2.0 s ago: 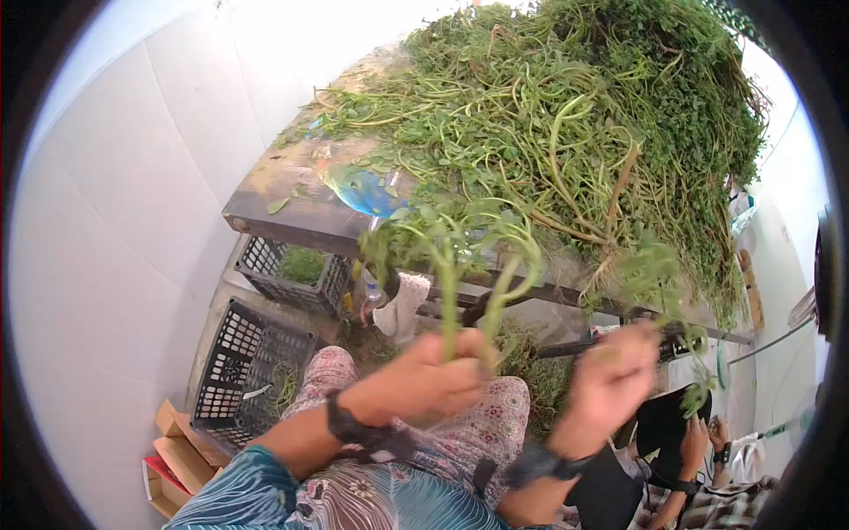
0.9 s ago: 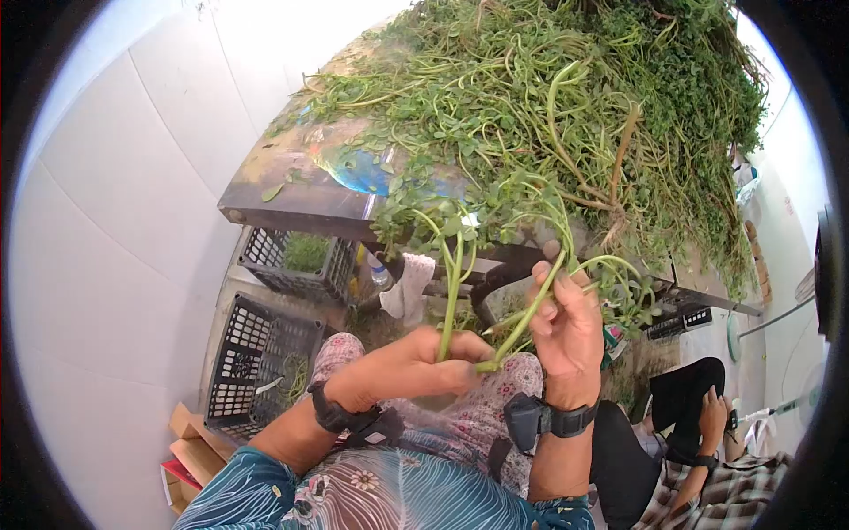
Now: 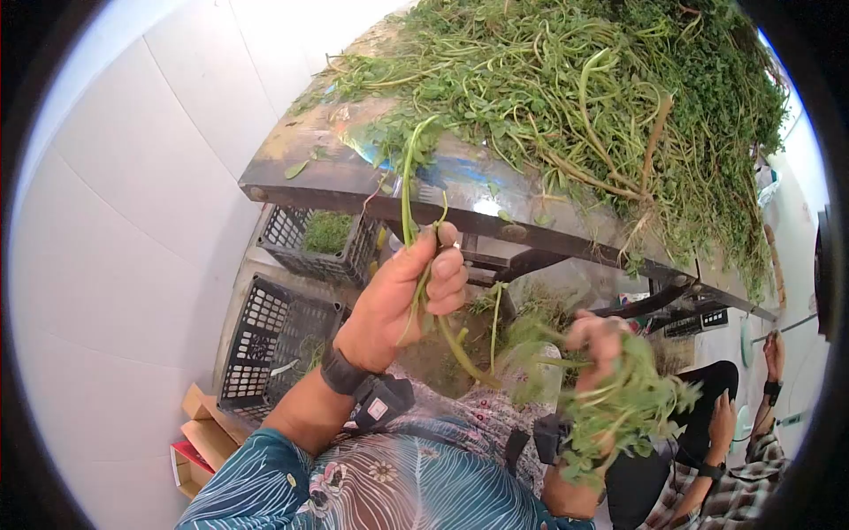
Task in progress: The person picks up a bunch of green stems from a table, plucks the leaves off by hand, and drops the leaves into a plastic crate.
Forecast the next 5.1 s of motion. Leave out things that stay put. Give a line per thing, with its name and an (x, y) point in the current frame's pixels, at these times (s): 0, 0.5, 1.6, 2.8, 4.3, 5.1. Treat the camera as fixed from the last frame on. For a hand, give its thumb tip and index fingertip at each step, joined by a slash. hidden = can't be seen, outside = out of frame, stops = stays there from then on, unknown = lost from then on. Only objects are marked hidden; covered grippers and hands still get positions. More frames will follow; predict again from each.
bunch of green leafy stems: (531, 351) (531, 363) (550, 349) (578, 371) (520, 361) (528, 351)
left hand: (425, 231)/(449, 236) (475, 263)/(500, 257) (512, 361)/(524, 359) (505, 383)/(515, 375) (448, 289)/(455, 302) (272, 322)/(270, 318)
right hand: (601, 345)/(588, 322) (531, 336)/(520, 331) (557, 322)/(515, 306) (578, 347)/(566, 341) (499, 359)/(493, 362) (531, 340)/(528, 353)

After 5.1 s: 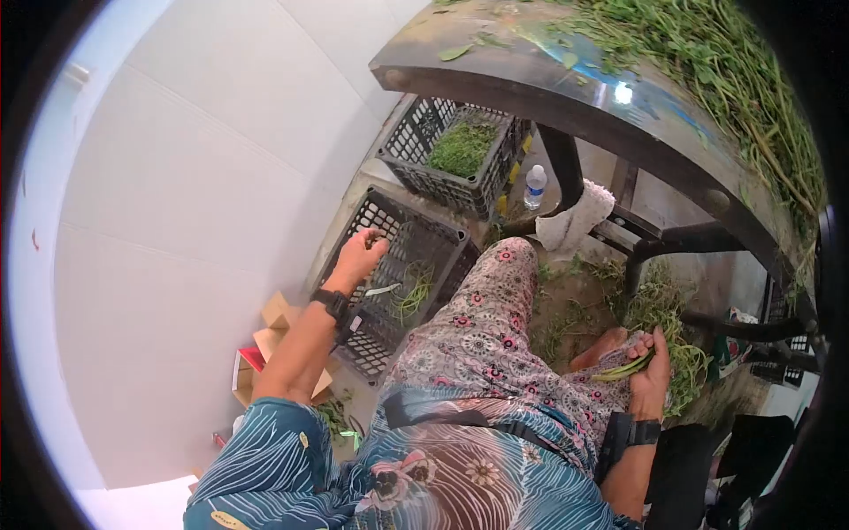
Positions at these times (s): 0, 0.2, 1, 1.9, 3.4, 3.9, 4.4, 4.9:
bunch of green leafy stems: (657, 338) (659, 340) (667, 373) (675, 384) (679, 378) (677, 377) (671, 366) (674, 358)
white cloth rag: (573, 216) (573, 216) (573, 216) (573, 216) (642, 210) hidden hidden hidden
left hand: (384, 238)/(381, 233) (385, 238)/(390, 238) (564, 283)/(570, 289) (565, 214)/(562, 218) (644, 190)/(643, 186) (617, 193)/(616, 199) (666, 254)/(658, 250) (706, 268)/(702, 274)
right hand: (663, 327)/(656, 340) (665, 327)/(656, 338) (669, 367)/(662, 366) (670, 369)/(664, 366) (675, 366)/(668, 364) (675, 366)/(667, 362) (668, 350)/(660, 343) (668, 344)/(659, 340)

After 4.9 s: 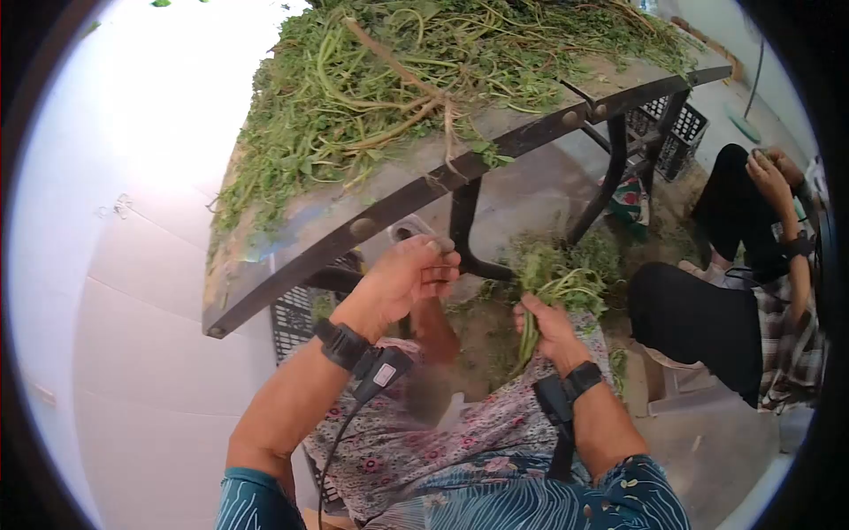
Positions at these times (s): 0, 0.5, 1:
bunch of green leafy stems: (547, 294) (555, 301) (528, 291)
left hand: (436, 246)/(446, 250) (496, 305)/(502, 305) (458, 281)/(465, 280)
right hand: (525, 295)/(521, 299) (540, 316)/(535, 311) (539, 303)/(519, 304)

